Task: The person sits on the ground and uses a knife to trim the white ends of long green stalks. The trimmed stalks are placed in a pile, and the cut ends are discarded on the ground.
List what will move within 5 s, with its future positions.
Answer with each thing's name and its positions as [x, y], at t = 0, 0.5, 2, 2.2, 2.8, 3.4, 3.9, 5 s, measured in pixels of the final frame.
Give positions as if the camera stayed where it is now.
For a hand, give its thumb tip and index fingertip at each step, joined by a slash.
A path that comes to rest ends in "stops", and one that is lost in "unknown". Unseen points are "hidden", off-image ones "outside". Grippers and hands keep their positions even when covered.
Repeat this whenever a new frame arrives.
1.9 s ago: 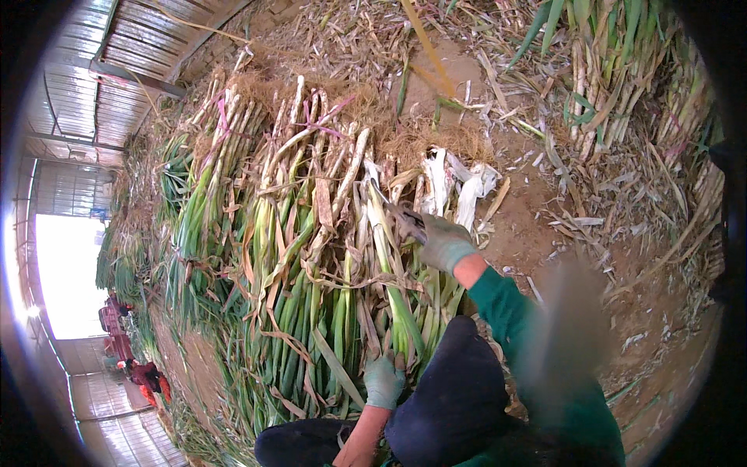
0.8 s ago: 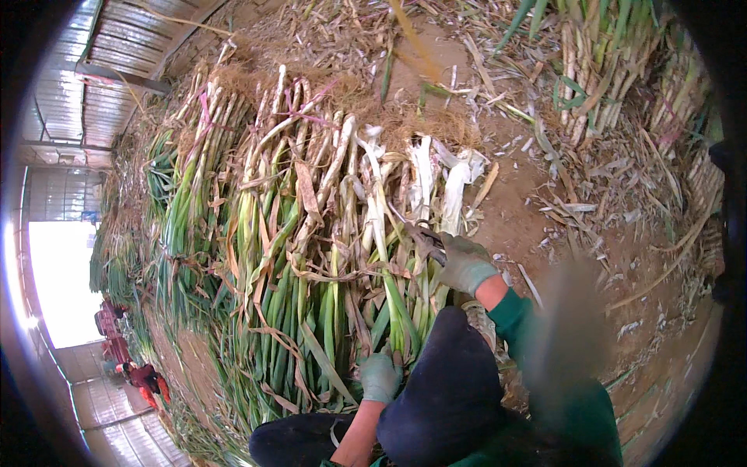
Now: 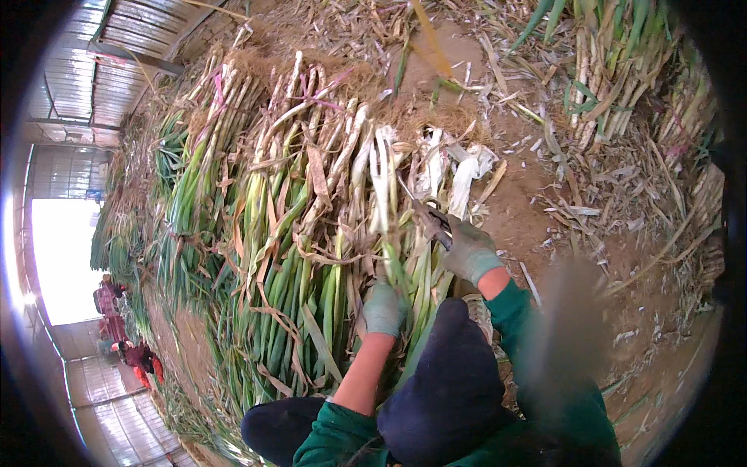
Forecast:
metal trimming knife: [430, 218] [422, 250] [408, 269] [394, 303] [405, 297] [413, 308] [413, 322] [415, 279]
long green onion stalk: [390, 248] [421, 284] stops
thick green onion stalk: hidden [359, 270] [359, 270] [350, 288] [365, 277] [374, 281] [377, 283] [379, 274]
left hand: [400, 292]/[377, 273] [403, 302]/[400, 290] [352, 304]/[339, 288] [350, 314]/[334, 302] [358, 301]/[343, 300] [351, 300]/[342, 296] [368, 311]/[351, 293] [366, 313]/[354, 311]
right hand: [446, 249]/[453, 217] [441, 283]/[444, 253] [439, 295]/[417, 268] [430, 312]/[404, 294] [440, 314]/[434, 289] [449, 324]/[440, 301] [452, 334]/[441, 311] [446, 303]/[443, 274]

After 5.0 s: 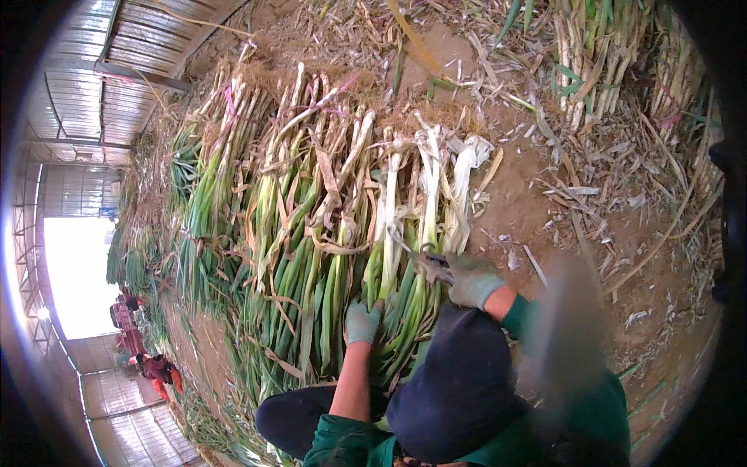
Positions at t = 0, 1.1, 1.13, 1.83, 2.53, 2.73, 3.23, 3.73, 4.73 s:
metal trimming knife: [426, 264] [425, 218] [424, 218] [429, 185] [448, 206] [427, 259] [431, 277] [446, 274] [441, 288]
thick green onion stalk: [389, 255] [395, 260] [395, 261] [401, 263] [395, 260] [401, 258] [438, 258] stops
left hand: [381, 301]/[370, 301] [390, 308]/[377, 312] [390, 308]/[377, 312] [391, 306]/[389, 311] [391, 295]/[384, 294] [398, 299]/[392, 300] [415, 294]/[407, 286] [406, 279]/[396, 271] [383, 271]/[384, 275]
right hand: [456, 286]/[452, 258] [444, 237]/[448, 217] [443, 238]/[447, 219] [439, 206]/[451, 195] [466, 234]/[460, 212] [454, 278]/[447, 248] [456, 288]/[455, 266] [468, 288]/[466, 264] [470, 304]/[465, 281]

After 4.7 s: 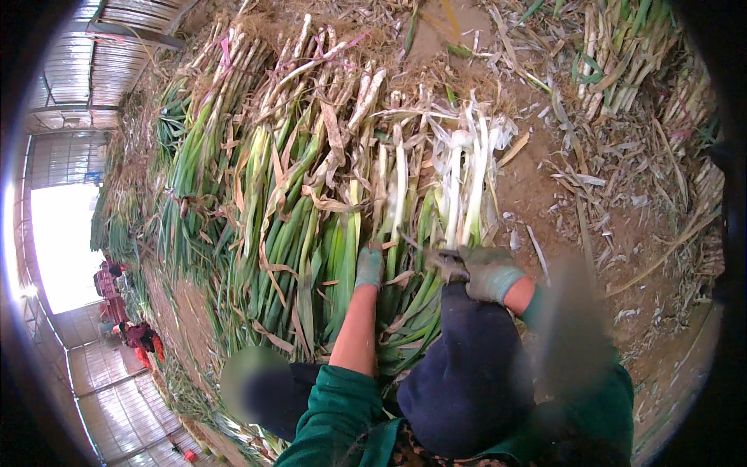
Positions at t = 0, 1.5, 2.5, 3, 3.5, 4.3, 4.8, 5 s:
metal trimming knife: [441, 262] [437, 262] [435, 196] [425, 157] [426, 160] [435, 235] [422, 157] [427, 205]
long green onion stalk: [396, 226] [392, 225] [393, 226] [392, 223] [388, 227] [384, 242] [395, 220] [399, 214]
left hand: [378, 240]/[377, 243] [397, 265]/[386, 259] [386, 268]/[387, 267] [386, 274]/[386, 272] [381, 282]/[388, 279] [371, 266]/[384, 268] [403, 248]/[384, 244] [406, 244]/[392, 247]
right hand: [471, 280]/[466, 256] [464, 280]/[463, 258] [454, 221]/[456, 195] [441, 183]/[445, 157] [439, 178]/[447, 159] [458, 256]/[458, 229] [442, 181]/[447, 159] [450, 230]/[454, 195]

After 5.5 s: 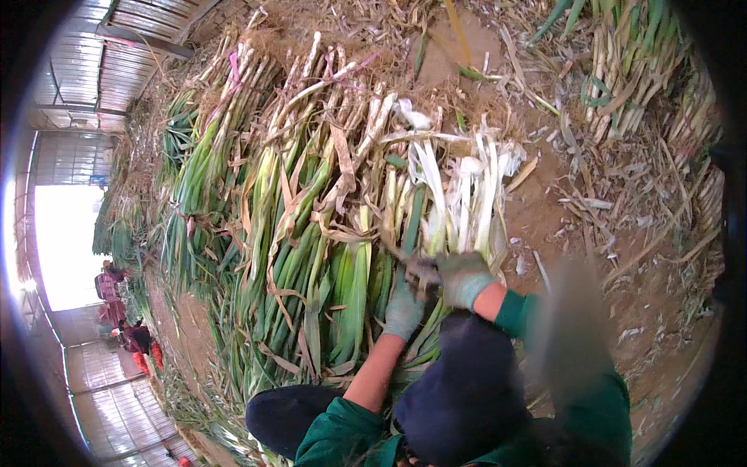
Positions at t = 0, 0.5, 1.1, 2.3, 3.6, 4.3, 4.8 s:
metal trimming knife: [418, 267] [425, 279] [440, 272] [431, 228] [428, 183] [429, 166] [466, 236]
long green onion stalk: [389, 219] [386, 238] [391, 255] [401, 262] [424, 266] [417, 253] [441, 248]
left hand: [428, 293]/[418, 282] [389, 271]/[377, 259] [387, 272]/[380, 271] [395, 284]/[381, 282] [423, 309]/[409, 307] [422, 293]/[407, 286] [455, 280]/[439, 280]
right hand: [451, 286]/[449, 264] [452, 299]/[449, 272] [469, 296]/[467, 273] [455, 255]/[457, 231] [445, 212]/[451, 189] [450, 192]/[452, 172] [491, 271]/[494, 234]

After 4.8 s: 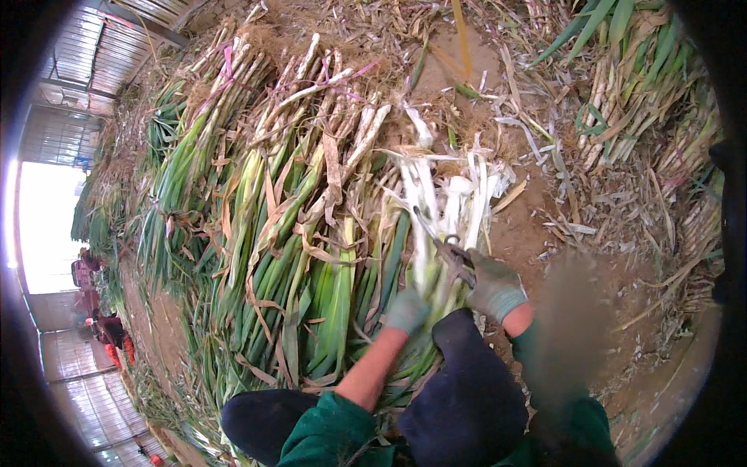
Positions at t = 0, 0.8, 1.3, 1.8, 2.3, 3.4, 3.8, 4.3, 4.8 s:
metal trimming knife: [451, 256] [422, 270] [432, 265] [436, 279] [434, 289] [441, 247] [439, 230] [439, 218] [430, 262]
long green onion stalk: [425, 266] [435, 253] [438, 250] [439, 266] [439, 266] hidden hidden hidden hidden
slender green onion stalk: hidden hidden hidden [400, 257] [402, 249] [395, 261] [395, 258] [393, 264] [416, 281]
left hand: [435, 297]/[419, 296] [454, 291]/[443, 278] [448, 301]/[441, 290] [423, 303]/[420, 294] [400, 279]/[386, 271] [386, 288]/[375, 280] [383, 293]/[373, 287] [381, 297]/[372, 290] [391, 303]/[388, 312]
right hand: [474, 291]/[478, 255] [448, 292]/[451, 258] [458, 285]/[459, 258] [462, 295]/[465, 274] [461, 303]/[462, 286] [466, 270]/[469, 249] [456, 255]/[460, 234] [456, 243]/[463, 222] [448, 284]/[449, 259]

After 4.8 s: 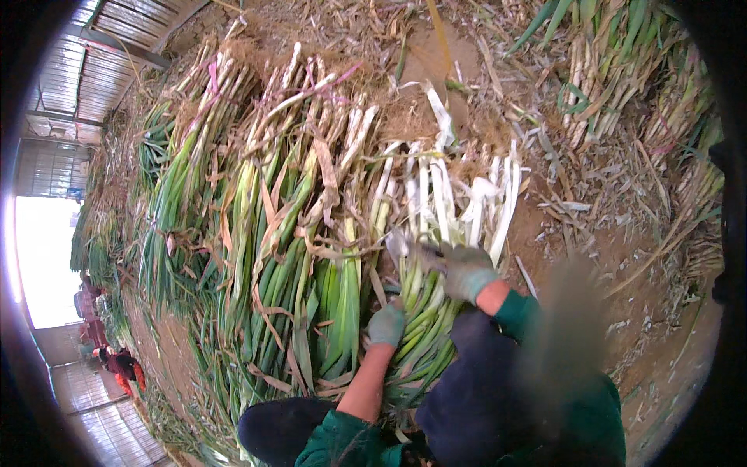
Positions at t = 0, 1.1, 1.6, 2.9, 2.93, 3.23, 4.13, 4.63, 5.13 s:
metal trimming knife: [427, 255] [418, 298] [423, 299] [424, 225] [423, 213] [428, 210] [428, 186] [422, 192] [434, 209]
slender green onion stalk: [381, 228] [377, 261] [377, 263] [391, 266] [393, 267] [396, 267] [401, 272] [394, 256] [403, 268]
left hand: [394, 300]/[391, 310] [372, 288]/[356, 289] [370, 287]/[358, 288] [384, 307]/[378, 310] [385, 308]/[380, 312] [380, 311]/[378, 312] [393, 321]/[384, 319] [401, 278]/[387, 271] [410, 302]/[393, 292]
right hand: [448, 274]/[446, 249] [448, 311]/[442, 289] [456, 312]/[451, 292] [448, 242]/[453, 224] [448, 236]/[453, 218] [444, 235]/[448, 214] [440, 211]/[447, 194] [447, 215]/[454, 194] [450, 232]/[456, 206]

